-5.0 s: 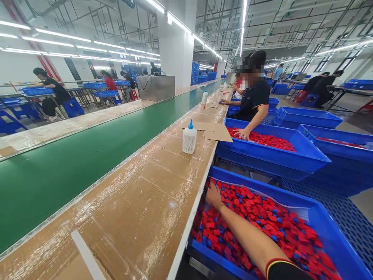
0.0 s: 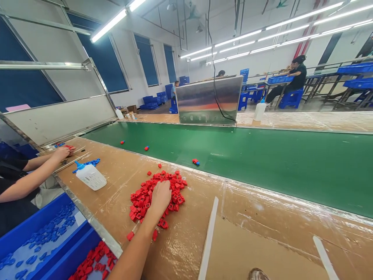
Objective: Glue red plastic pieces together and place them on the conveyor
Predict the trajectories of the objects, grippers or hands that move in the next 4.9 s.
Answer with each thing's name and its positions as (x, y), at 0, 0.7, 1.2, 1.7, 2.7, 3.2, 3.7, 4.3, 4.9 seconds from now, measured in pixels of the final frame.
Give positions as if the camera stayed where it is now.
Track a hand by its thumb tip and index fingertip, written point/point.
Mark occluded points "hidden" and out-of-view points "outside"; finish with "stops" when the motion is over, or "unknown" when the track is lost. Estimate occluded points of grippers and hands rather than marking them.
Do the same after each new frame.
red plastic piece with blue tip: (196, 163) (196, 163) (196, 163) (209, 171) (262, 279) outside outside (249, 279) outside
red hollow plastic block: hidden (196, 231) (198, 245) (201, 260) outside outside (230, 279) outside outside
left hand: (173, 189)/(171, 189) (201, 234)/(199, 231) unknown

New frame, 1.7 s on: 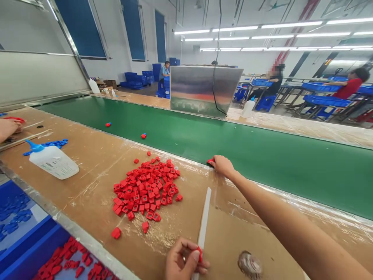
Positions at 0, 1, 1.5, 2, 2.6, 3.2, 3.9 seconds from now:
red plastic piece with blue tip: (211, 163) outside outside outside outside outside outside
red hollow plastic block: (199, 254) outside (233, 274) (229, 272) (232, 276) outside outside
left hand: (200, 249)/(198, 250) outside outside/(232, 269) outside/(228, 261) outside/(232, 267) outside/(233, 269) outside/(233, 270)
right hand: (210, 161)/(212, 162) (285, 278)/(280, 270) (282, 279)/(276, 270) (278, 279)/(274, 272) outside/(286, 270) outside/(254, 279) outside

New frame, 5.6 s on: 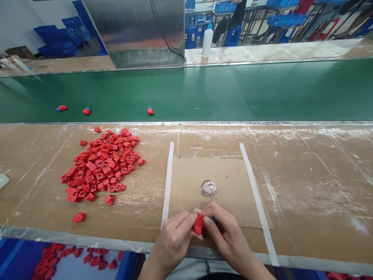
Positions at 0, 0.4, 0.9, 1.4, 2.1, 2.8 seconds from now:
red plastic piece with blue tip: (200, 221) (201, 222) (204, 236) (210, 243) (220, 235) (224, 242)
red hollow plastic block: (198, 228) (199, 230) (197, 246) (205, 257) (214, 246) (222, 258)
red hollow plastic block: hidden hidden hidden (109, 206) (164, 205) hidden
left hand: (196, 228)/(206, 212) (199, 230)/(205, 217) (150, 224)/(152, 215) (117, 203)/(115, 198) (169, 208)/(170, 197) (219, 269)/(224, 233)
right hand: (206, 218)/(203, 229) (206, 219)/(204, 229) (209, 236)/(201, 229) (218, 243)/(210, 233) (230, 238)/(219, 225) (236, 243)/(223, 228)

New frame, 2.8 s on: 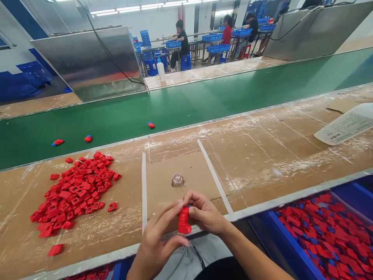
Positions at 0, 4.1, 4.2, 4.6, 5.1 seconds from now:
red hollow plastic block: hidden hidden (108, 221) (131, 210) (140, 203)
red plastic piece with blue tip: hidden hidden hidden (190, 157) (222, 173)
red plastic piece with blue tip: hidden (140, 156) (140, 152) (149, 151) (149, 151)
right hand: (190, 211)/(185, 207) (135, 158)/(130, 156) (135, 154)/(131, 150) (186, 156)/(186, 151) (216, 172)/(217, 170)

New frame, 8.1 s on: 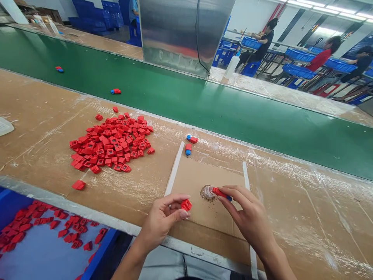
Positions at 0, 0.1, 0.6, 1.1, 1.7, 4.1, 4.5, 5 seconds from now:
red plastic piece with blue tip: (221, 194) (222, 194) (228, 192) (198, 207) (195, 210) hidden hidden hidden
red plastic piece with blue tip: (189, 149) (189, 149) (189, 149) (189, 149) (189, 149) (189, 149) (198, 149) (228, 191)
red hollow plastic block: hidden hidden hidden hidden hidden (166, 189) (181, 200) (180, 200)
left hand: (189, 212)/(190, 199) (189, 212)/(189, 199) (190, 214)/(189, 199) (189, 215)/(190, 200) (189, 213)/(191, 201) (171, 191)/(174, 184) (182, 206)/(184, 192) (181, 206)/(185, 194)
right hand: (221, 196)/(218, 192) (221, 197)/(219, 193) (228, 199)/(229, 187) (200, 213)/(200, 202) (196, 216)/(194, 209) unknown

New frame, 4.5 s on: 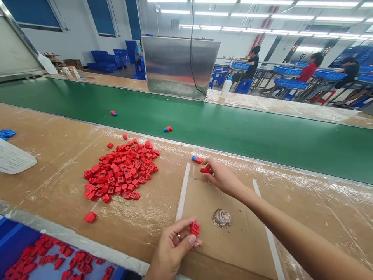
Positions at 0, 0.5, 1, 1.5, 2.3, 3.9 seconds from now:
red plastic piece with blue tip: (206, 170) (244, 217) (236, 221) (237, 219) (212, 239) hidden
red hollow plastic block: (195, 229) (194, 229) (195, 232) (197, 236) (200, 241) hidden
left hand: (197, 237)/(198, 219) (196, 236)/(198, 221) (199, 243)/(198, 222) (201, 245)/(201, 227) (204, 248)/(205, 230) (196, 258)/(196, 224)
right hand: (205, 174)/(203, 169) (248, 223)/(240, 211) (239, 225)/(234, 217) (240, 222)/(234, 215) (217, 247)/(215, 231) unknown

